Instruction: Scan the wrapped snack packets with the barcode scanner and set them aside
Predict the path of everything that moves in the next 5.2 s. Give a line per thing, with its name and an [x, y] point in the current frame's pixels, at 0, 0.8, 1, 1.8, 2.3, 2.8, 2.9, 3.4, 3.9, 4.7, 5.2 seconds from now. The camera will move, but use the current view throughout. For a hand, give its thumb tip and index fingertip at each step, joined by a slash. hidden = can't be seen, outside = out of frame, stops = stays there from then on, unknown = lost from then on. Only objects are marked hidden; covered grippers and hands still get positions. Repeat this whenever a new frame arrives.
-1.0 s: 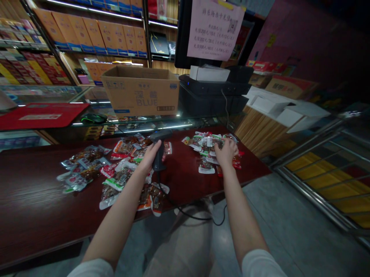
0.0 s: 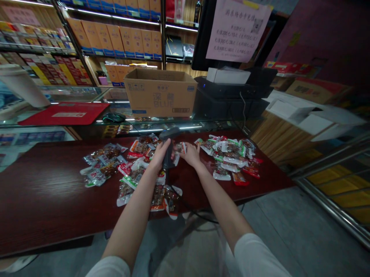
black handheld barcode scanner: [168, 146] [176, 148] [183, 150] [185, 153] [175, 148] [173, 148] [173, 148] [172, 147] [171, 146] [179, 151] [180, 151]
red-and-white snack packet: [179, 149] [211, 143] [214, 145] [215, 145] [235, 144] [236, 146] [237, 146] [233, 145] stops
green-edged snack packet: hidden [190, 157] [190, 157] [190, 157] [190, 157] [190, 157] [190, 157] [187, 156] [197, 148] [208, 154] [200, 153]
left hand: [171, 139]/[173, 143] [181, 143]/[182, 148] [188, 148]/[187, 155] [189, 149]/[190, 157] [179, 142]/[181, 145] [177, 141]/[180, 145] [177, 141]/[180, 145] [176, 141]/[179, 145] [175, 140]/[178, 144] [185, 146]/[185, 150] [186, 146]/[187, 151]
right hand: [180, 153]/[183, 145] [213, 146]/[217, 145] [215, 149]/[219, 149] [217, 149]/[224, 144] [238, 146]/[240, 136] [233, 146]/[238, 145] [234, 146]/[240, 143] [188, 157]/[192, 152] [194, 153]/[200, 146] [206, 148]/[207, 153] [205, 148]/[205, 149]

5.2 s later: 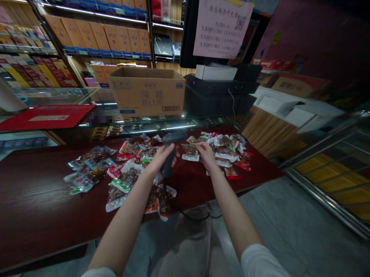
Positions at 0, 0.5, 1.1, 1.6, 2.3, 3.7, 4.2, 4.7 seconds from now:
black handheld barcode scanner: [171, 149] [176, 153] [173, 153] [179, 157] [174, 153] [161, 152] [176, 154] [176, 155]
green-edged snack packet: [190, 151] [198, 146] [200, 149] [199, 152] [223, 139] hidden hidden hidden
left hand: [176, 144]/[178, 149] [181, 148]/[182, 155] [178, 148]/[180, 155] [184, 152]/[183, 162] [178, 148]/[181, 153] [162, 144]/[169, 148] [180, 151]/[179, 153] [175, 150]/[179, 152]
right hand: [196, 145]/[197, 147] [202, 142]/[203, 144] [205, 144]/[207, 149] [202, 146]/[204, 150] [230, 132]/[231, 130] [177, 176]/[176, 174] [180, 168]/[181, 158] [182, 166]/[182, 159]

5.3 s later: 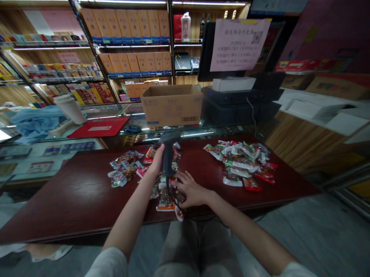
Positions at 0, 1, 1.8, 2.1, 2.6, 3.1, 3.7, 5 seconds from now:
black handheld barcode scanner: [168, 150] [176, 153] [152, 155] [153, 154] [161, 156] [169, 158] [183, 164] [174, 157]
orange-edged snack packet: [180, 206] [202, 158] [202, 163] [202, 163] [197, 163] [201, 160] [212, 152] [226, 146]
orange-edged snack packet: [165, 201] [165, 201] [165, 201] [173, 187] [194, 174] stops
left hand: [164, 143]/[174, 151] [173, 146]/[181, 152] [153, 152]/[154, 156] [155, 152]/[156, 157] unknown
right hand: [177, 208]/[169, 182] [197, 157]/[202, 154] [168, 194]/[169, 169] [175, 183]/[176, 167] [192, 169]/[194, 157] [200, 161]/[203, 154] [216, 146]/[211, 149] [231, 141]/[230, 143]

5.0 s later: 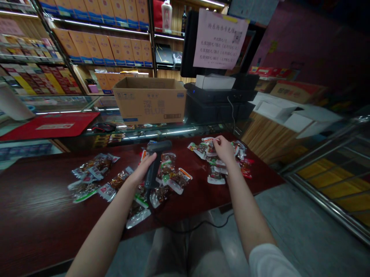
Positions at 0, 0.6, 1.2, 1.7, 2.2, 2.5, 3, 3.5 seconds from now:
black handheld barcode scanner: [155, 160] [150, 159] [146, 157] [144, 157] [142, 158] [153, 161] [170, 154] [174, 156]
orange-edged snack packet: [180, 180] [180, 180] [180, 180] [177, 180] [177, 182] [184, 169] [195, 145] [194, 147]
left hand: [157, 152]/[163, 157] [152, 151]/[160, 157] [148, 150]/[155, 157] [146, 150]/[152, 158] [144, 151]/[155, 157] [155, 156]/[161, 161] [175, 148]/[176, 155] [179, 150]/[180, 158]
right hand: [214, 140]/[214, 142] [205, 140]/[205, 138] [204, 141]/[206, 144] [183, 176]/[184, 170] [181, 187]/[184, 174] [186, 172]/[191, 161] [197, 146]/[198, 143] [195, 148]/[195, 144]

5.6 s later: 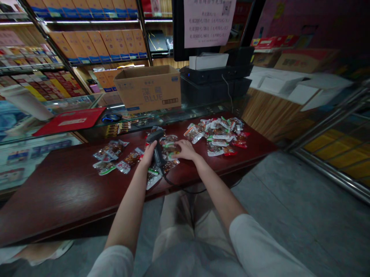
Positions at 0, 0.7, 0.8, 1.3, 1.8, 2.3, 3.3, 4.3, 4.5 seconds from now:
black handheld barcode scanner: [156, 145] [158, 146] [158, 145] [163, 148] [165, 151] [158, 146] hidden [165, 143] [170, 144]
green-edged snack packet: [172, 151] [189, 136] [191, 135] [197, 140] [198, 138] [195, 135] hidden hidden hidden
orange-edged snack packet: [170, 139] [170, 139] [170, 139] [170, 139] [170, 139] [170, 139] [170, 139] [202, 134] [201, 134]
left hand: [157, 141]/[160, 146] [159, 141]/[160, 145] [158, 141]/[162, 144] [163, 144]/[169, 145] [167, 147]/[171, 151] [158, 141]/[166, 144] unknown
right hand: [174, 156]/[174, 144] [191, 137]/[189, 133] [194, 135]/[189, 134] [198, 135]/[198, 137] [197, 135]/[197, 136] [199, 129]/[198, 133] [180, 136]/[180, 133] [202, 133]/[206, 129] [203, 132]/[207, 130]

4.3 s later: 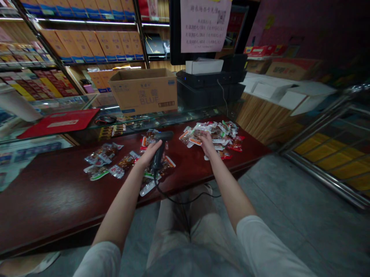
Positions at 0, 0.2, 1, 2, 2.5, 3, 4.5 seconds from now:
black handheld barcode scanner: [160, 147] [166, 148] [165, 148] [155, 147] [146, 146] [153, 150] [176, 153]
orange-edged snack packet: [168, 163] [168, 163] [168, 163] [168, 163] [168, 163] [168, 163] [198, 143]
left hand: [162, 140]/[167, 147] [169, 141]/[173, 147] [167, 141]/[172, 148] [153, 138]/[159, 144] [143, 139]/[154, 146] [148, 143]/[157, 150] [177, 147]/[184, 152]
right hand: [198, 137]/[202, 133] [199, 136]/[202, 133] [200, 134]/[204, 133] [197, 138]/[197, 132] [185, 151]/[182, 150] [183, 152]/[181, 152] [205, 139]/[204, 141]

